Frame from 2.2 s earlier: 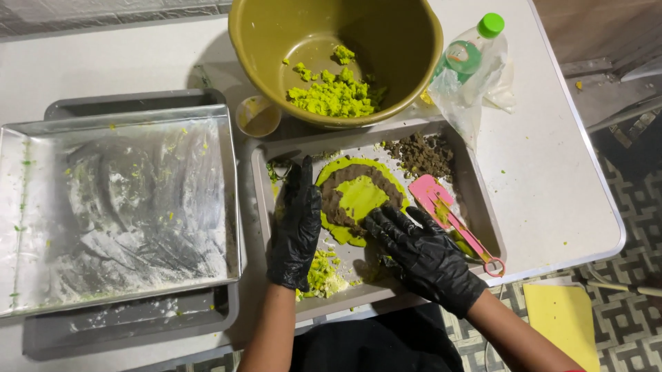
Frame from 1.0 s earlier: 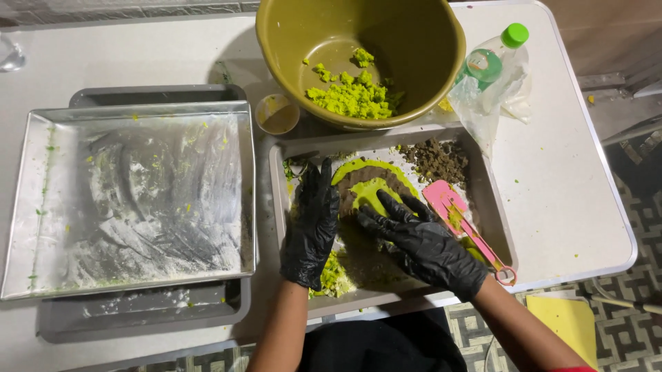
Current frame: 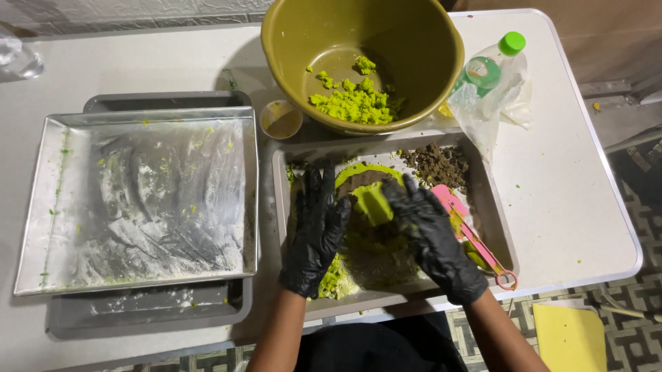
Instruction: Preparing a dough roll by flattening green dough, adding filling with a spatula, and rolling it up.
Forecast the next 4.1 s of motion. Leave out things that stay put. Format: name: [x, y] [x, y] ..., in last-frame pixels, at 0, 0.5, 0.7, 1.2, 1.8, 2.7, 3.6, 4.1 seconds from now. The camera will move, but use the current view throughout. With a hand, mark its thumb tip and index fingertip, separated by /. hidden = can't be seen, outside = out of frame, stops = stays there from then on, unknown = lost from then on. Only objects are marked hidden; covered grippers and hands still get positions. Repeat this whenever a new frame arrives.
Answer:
handful of brown filling: hidden hidden hidden hidden hidden [443, 157] [385, 192] [393, 192]
left hand: [366, 212]/[342, 163] [377, 241]/[356, 192] [378, 236]/[355, 184] [290, 164]/[277, 119] [305, 163]/[299, 101] [336, 165]/[311, 117] [384, 203]/[385, 187] [365, 196]/[356, 178]
right hand: [401, 252]/[374, 200] [444, 258]/[433, 208] [461, 247]/[461, 202] [371, 289]/[399, 243] [364, 282]/[355, 269] [439, 158]/[444, 144] [390, 213]/[387, 181] [395, 197]/[398, 179]

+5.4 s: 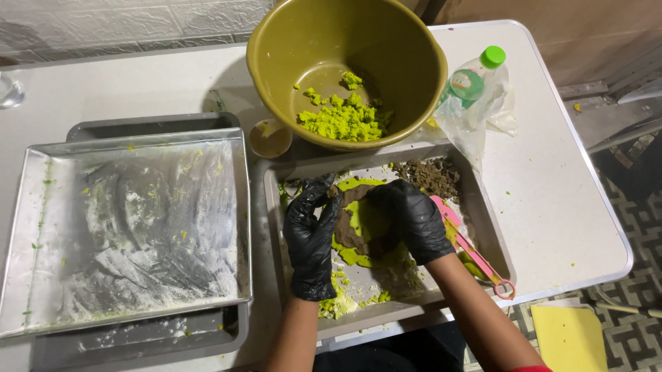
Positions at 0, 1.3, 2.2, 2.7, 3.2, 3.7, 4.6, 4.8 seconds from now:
pink spatula: [458, 237] [458, 237] [458, 237] [458, 237] [458, 237] [451, 238] [386, 226] [380, 246]
handful of brown filling: [336, 192] [379, 213] [365, 212] [362, 215] [365, 211] [370, 218] stops
left hand: [339, 199]/[324, 184] [376, 209]/[371, 195] [362, 214]/[362, 205] [342, 201]/[341, 178] [333, 215]/[335, 189] [338, 218]/[335, 192] stops
right hand: [387, 206]/[384, 192] [378, 221]/[373, 191] [393, 211]/[394, 196] [382, 208]/[385, 190] [374, 206]/[379, 189] [454, 253]/[462, 233] [390, 243]/[382, 212] [394, 251]/[383, 226]

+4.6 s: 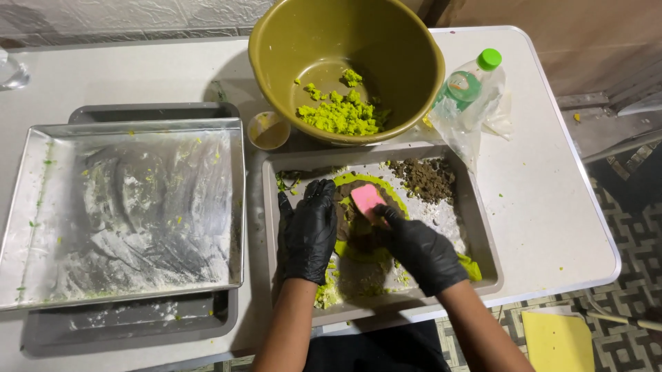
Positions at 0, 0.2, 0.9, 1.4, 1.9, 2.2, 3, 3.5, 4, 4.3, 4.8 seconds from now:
pink spatula: [379, 214] [374, 234] [354, 205] [369, 199] [377, 215] [397, 211] [366, 234] [367, 227] [375, 214] [381, 210] [374, 209]
left hand: [336, 204]/[333, 183] [336, 206]/[331, 183] [331, 205]/[326, 176] [334, 203]/[328, 175] [332, 209]/[328, 178] [334, 208]/[327, 179] [332, 209]/[326, 182] [336, 204]/[328, 181] [333, 206]/[327, 179] [330, 211]/[318, 178] [321, 213]/[318, 183]
right hand: [383, 236]/[377, 205] [387, 244]/[377, 220] [358, 225]/[355, 195] [372, 215]/[367, 191] [386, 248]/[381, 210] [398, 238]/[396, 209] [381, 259]/[372, 230] [373, 259]/[375, 221] [395, 237]/[386, 210] [391, 238]/[383, 207] [379, 235]/[372, 206]

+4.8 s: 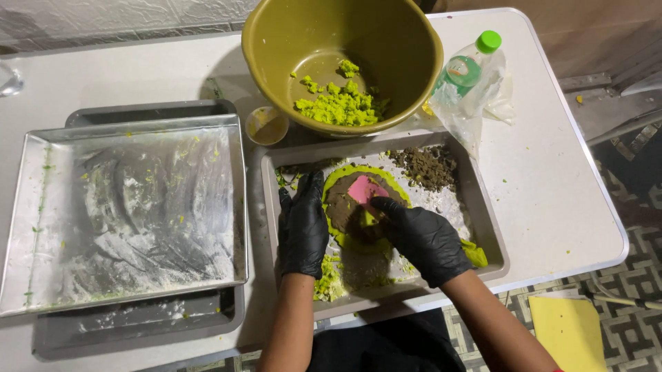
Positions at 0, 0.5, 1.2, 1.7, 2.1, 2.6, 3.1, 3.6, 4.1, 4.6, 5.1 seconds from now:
pink spatula: [375, 200] [385, 200] [376, 219] [389, 220] [380, 227] [415, 182] [471, 180] [475, 181] [484, 183] stops
left hand: [322, 207]/[318, 177] [331, 204]/[320, 174] [332, 203]/[319, 172] [336, 202]/[322, 169] [337, 202]/[324, 172] [336, 204]/[324, 173] [396, 242]/[393, 200] [408, 246]/[404, 200] [421, 244]/[419, 196] [422, 244]/[423, 198] [396, 233]/[388, 182]
right hand: [382, 226]/[373, 197] [386, 217]/[379, 194] [381, 242]/[373, 216] [406, 235]/[386, 213] [405, 241]/[382, 220] [431, 217]/[421, 179] [462, 203]/[475, 186] [466, 203]/[481, 185] [472, 210]/[491, 187] stops

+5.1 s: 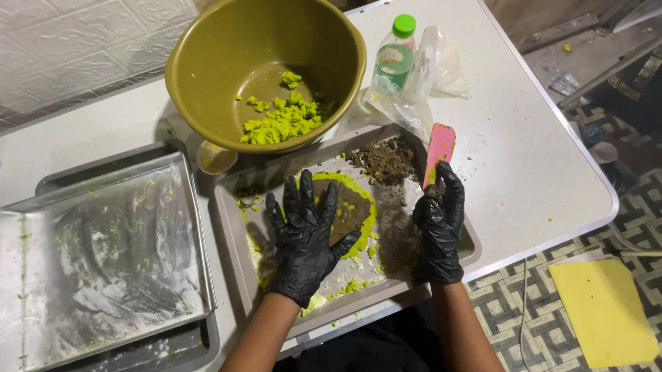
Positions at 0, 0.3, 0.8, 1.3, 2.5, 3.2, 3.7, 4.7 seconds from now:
left hand: [357, 233]/[336, 185] [359, 234]/[351, 192] [365, 231]/[356, 191] [379, 234]/[366, 189] [345, 247]/[330, 201] [337, 278]/[320, 228] [353, 276]/[333, 227] [374, 269]/[363, 218]

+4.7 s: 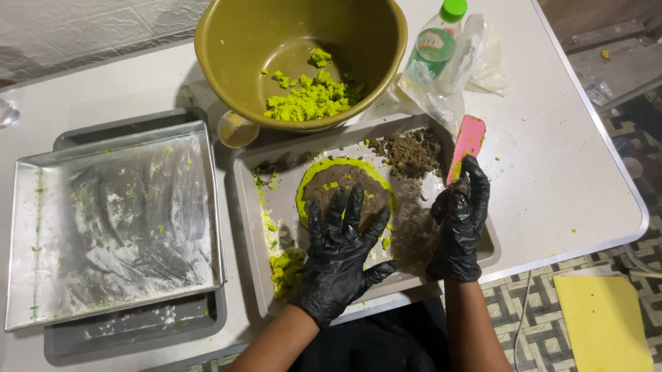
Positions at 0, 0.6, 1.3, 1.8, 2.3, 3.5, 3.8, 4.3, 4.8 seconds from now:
pink spatula: [461, 161] [462, 158] [420, 171] [356, 163] [357, 163] [362, 151] [359, 154] [363, 144] [341, 156]
left hand: [393, 260]/[388, 207] [378, 256]/[375, 204] [320, 169]/[309, 151] [311, 173]/[295, 151] [305, 168]/[296, 153] [309, 175]/[299, 157] [317, 176]/[311, 150] [320, 167]/[305, 149] [323, 156]/[291, 133]
right hand: [447, 194]/[462, 167] [444, 193]/[460, 168] [409, 193]/[418, 159] [371, 176]/[358, 155] [368, 165]/[361, 157] [379, 165]/[373, 151] [375, 161]/[373, 148] [394, 121]/[375, 125] [345, 155]/[333, 141]

